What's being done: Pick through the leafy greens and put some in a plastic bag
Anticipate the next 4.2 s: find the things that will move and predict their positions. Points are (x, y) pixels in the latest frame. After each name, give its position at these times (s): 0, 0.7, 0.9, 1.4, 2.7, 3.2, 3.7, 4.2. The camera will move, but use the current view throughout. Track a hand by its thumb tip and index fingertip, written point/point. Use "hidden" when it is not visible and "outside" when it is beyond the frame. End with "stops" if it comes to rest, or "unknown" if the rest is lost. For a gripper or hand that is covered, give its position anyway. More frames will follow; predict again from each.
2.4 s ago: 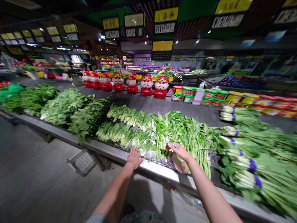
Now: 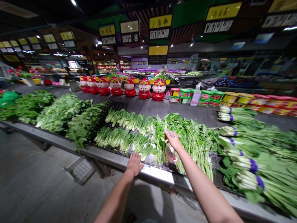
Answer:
clear pink spray bottle with grey trigger: (171, 151) (159, 146) (159, 146) (153, 145) (133, 140) (131, 142) (137, 148) (142, 156)
left hand: (144, 163)/(140, 155) (144, 164)/(141, 155) (143, 163)/(141, 156) (130, 153)/(129, 149) (126, 154)/(124, 150) stops
right hand: (165, 131)/(165, 137) (152, 127)/(153, 134) (151, 127)/(152, 133) (145, 124)/(147, 132) (129, 125)/(130, 127) (126, 125)/(128, 130) (132, 131)/(133, 136) (136, 137)/(137, 143)

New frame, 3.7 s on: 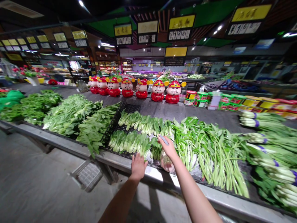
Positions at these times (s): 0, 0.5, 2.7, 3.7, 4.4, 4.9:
clear pink spray bottle with grey trigger: (166, 157) (173, 166) (241, 194) (264, 204) (239, 182) (230, 168)
left hand: (147, 160)/(143, 156) (147, 161)/(143, 156) (172, 174)/(165, 164) (192, 175)/(182, 165) stops
right hand: (159, 137)/(158, 142) (164, 143)/(164, 151) (216, 171)/(213, 173) (234, 176)/(228, 177) (224, 157)/(217, 160) (214, 143)/(210, 149)

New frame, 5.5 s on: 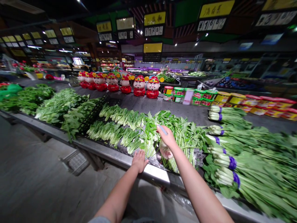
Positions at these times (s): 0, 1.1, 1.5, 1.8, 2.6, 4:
clear pink spray bottle with grey trigger: (165, 146) (180, 157) (188, 157) (191, 159) (199, 169) (206, 179)
left hand: (149, 159)/(145, 151) (148, 159)/(145, 151) (148, 159)/(144, 152) (148, 159)/(144, 152) (149, 158)/(147, 154) (161, 162)/(161, 157)
right hand: (158, 126)/(157, 131) (176, 134)/(175, 141) (183, 135)/(181, 134) (186, 136)/(184, 136) (197, 144)/(192, 145) (209, 151)/(204, 158)

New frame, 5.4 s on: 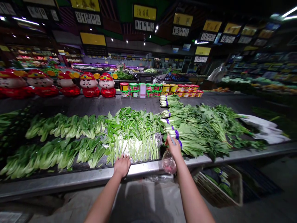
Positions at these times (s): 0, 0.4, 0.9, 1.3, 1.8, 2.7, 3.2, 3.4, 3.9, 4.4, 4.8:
clear pink spray bottle with grey trigger: (169, 159) (170, 162) (169, 171) (170, 172) (172, 178) (155, 151) (154, 151) (154, 151) (153, 151) stops
left hand: (130, 160)/(130, 156) (130, 160)/(130, 157) (130, 160)/(130, 157) (130, 160)/(130, 157) (130, 159)/(130, 157) (121, 162)/(118, 157) stops
right hand: (168, 136)/(166, 142) (168, 140)/(166, 144) (165, 146)/(164, 154) (164, 149)/(162, 150) (164, 154)/(164, 161) (152, 135)/(150, 134) (148, 137)/(149, 137) (149, 135)/(149, 137) (150, 134)/(149, 138) (149, 135)/(148, 139) (146, 136)/(145, 135)

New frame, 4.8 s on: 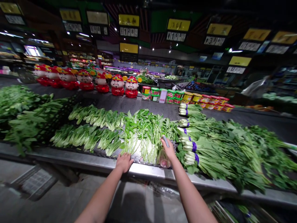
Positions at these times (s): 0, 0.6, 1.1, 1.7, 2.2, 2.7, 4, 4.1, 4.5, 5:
clear pink spray bottle with grey trigger: (164, 155) (162, 153) (161, 149) (158, 149) (159, 151) (159, 153) (158, 161) (159, 162) (164, 161) (176, 171)
right hand: (162, 139)/(160, 138) (161, 133)/(158, 140) (157, 128)/(155, 134) (153, 131)/(150, 134) (152, 133)/(151, 138) (152, 133)/(151, 139) (144, 146)/(146, 153) (143, 149)/(148, 155) (148, 147)/(150, 153) (161, 152)/(164, 159)

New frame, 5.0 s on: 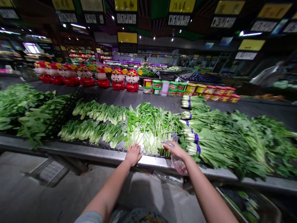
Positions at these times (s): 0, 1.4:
clear pink spray bottle with grey trigger: (177, 161) (191, 176)
right hand: (163, 144)/(165, 149) (179, 151)/(181, 159)

